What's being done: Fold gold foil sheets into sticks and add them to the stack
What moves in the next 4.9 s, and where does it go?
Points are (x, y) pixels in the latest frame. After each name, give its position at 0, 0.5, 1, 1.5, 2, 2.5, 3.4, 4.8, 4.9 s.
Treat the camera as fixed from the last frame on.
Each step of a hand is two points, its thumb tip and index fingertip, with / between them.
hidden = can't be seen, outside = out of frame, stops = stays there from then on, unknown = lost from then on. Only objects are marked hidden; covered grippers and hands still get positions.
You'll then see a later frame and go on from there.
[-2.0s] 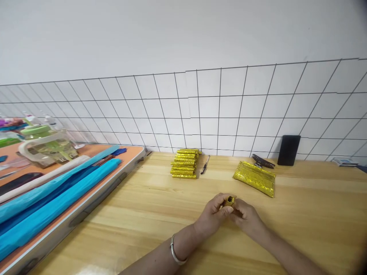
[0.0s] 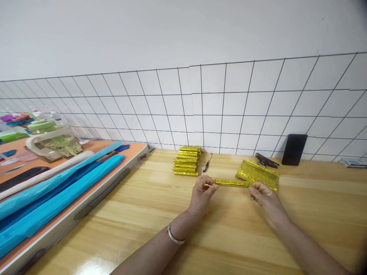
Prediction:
gold foil stick: (233, 183) (230, 186) (231, 184) (230, 192) (230, 195) (230, 194) (231, 193) stops
left hand: (217, 186)/(215, 184) (214, 184)/(213, 187) (216, 186)/(214, 188) (219, 192)/(217, 181) (222, 198)/(224, 193) (220, 196)/(222, 192) (220, 194)/(221, 191) stops
right hand: (252, 189)/(250, 188) (249, 192)/(249, 194) (244, 194)/(250, 186) (241, 198)/(241, 193) (241, 201)/(238, 198) (241, 202)/(239, 197) (242, 199)/(239, 193) (244, 198)/(241, 192) (244, 198)/(241, 192)

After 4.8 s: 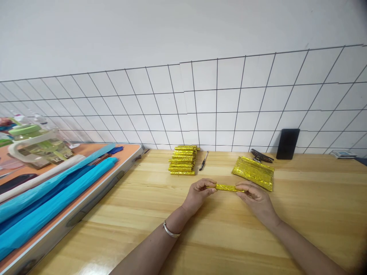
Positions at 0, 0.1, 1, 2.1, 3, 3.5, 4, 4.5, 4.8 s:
gold foil stick: (227, 188) (227, 188) (226, 186) (225, 188) (226, 187) (228, 191) (230, 196) (224, 189) (224, 195)
left hand: (216, 190)/(216, 188) (216, 191)/(216, 188) (215, 190)/(214, 187) (216, 190)/(214, 187) (216, 189)/(215, 184) (216, 195)/(220, 193) (214, 199)/(219, 198) (217, 197)/(216, 176) (228, 206)/(226, 193)
right hand: (240, 194)/(237, 189) (240, 194)/(237, 189) (240, 193)/(238, 186) (238, 194)/(237, 188) (239, 194)/(238, 190) (245, 199)/(237, 194) (252, 206)/(242, 202) (250, 200)/(243, 195) (229, 206)/(226, 196)

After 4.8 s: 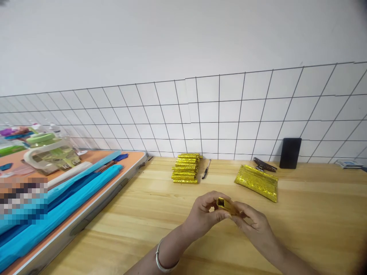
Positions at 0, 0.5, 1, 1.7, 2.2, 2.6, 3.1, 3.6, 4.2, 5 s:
gold foil stick: (227, 205) (233, 212) (209, 186) (208, 187) (217, 197) (217, 194) (211, 191) (201, 186) (208, 186) (182, 162)
left hand: (231, 216)/(229, 203) (236, 221)/(236, 213) (214, 194)/(213, 188) (212, 192)/(213, 187) (224, 205)/(223, 198) (229, 210)/(226, 203) (219, 201)/(218, 195) (211, 192)/(212, 191) (214, 197)/(214, 193) (182, 157)/(186, 156)
right hand: (232, 217)/(229, 206) (228, 221)/(224, 217) (230, 223)/(225, 210) (229, 221)/(224, 212) (230, 215)/(232, 223) (230, 217)/(227, 221) stops

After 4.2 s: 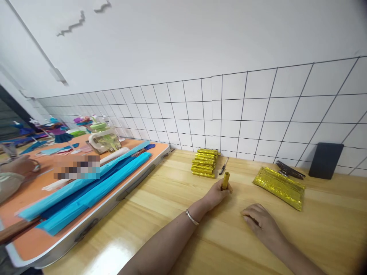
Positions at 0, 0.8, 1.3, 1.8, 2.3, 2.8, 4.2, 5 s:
gold foil stick: (225, 182) (201, 156) (205, 154) (209, 151) hidden hidden hidden hidden
gold foil stick: (204, 175) (204, 175) (204, 175) (207, 181) (195, 195) (200, 175) (201, 177) (205, 173)
left hand: (231, 193)/(231, 190) (202, 152)/(206, 152) unknown

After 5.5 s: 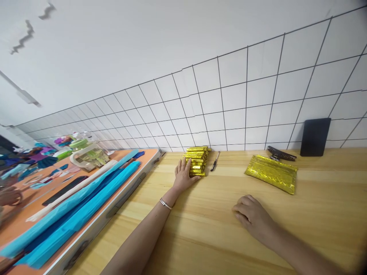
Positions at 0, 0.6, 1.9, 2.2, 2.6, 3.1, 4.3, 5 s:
gold foil sheet with tan paper backing: hidden hidden (269, 170) (269, 170) (268, 170) (269, 169) (269, 172) (283, 170)
left hand: (200, 177)/(191, 159) (196, 181)/(196, 178) (253, 213)/(254, 210) stops
right hand: (238, 213)/(234, 215) (238, 213)/(234, 215) (280, 184)/(280, 185) (283, 181)/(281, 184) (277, 185)/(278, 184) (281, 182)/(281, 185) (276, 186)/(283, 188) (295, 176)/(295, 173)

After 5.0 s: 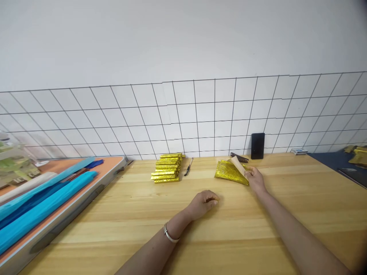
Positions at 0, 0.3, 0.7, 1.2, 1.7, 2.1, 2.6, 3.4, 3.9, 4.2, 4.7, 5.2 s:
gold foil sheet with tan paper backing: (240, 167) (234, 177) (222, 196) (217, 209) (217, 214) (214, 209) (211, 203) (213, 200) (212, 202) (211, 207) (209, 211) (212, 215)
left hand: (218, 202)/(219, 201) (216, 200)/(214, 186) (193, 179)/(200, 169) (201, 192)/(200, 176) (210, 202)/(214, 187) (210, 200)/(210, 185) (206, 212)/(206, 191) (205, 232)/(211, 205) (199, 210)/(202, 212) (197, 207)/(195, 211) (195, 213)/(191, 217) (193, 213)/(191, 214)

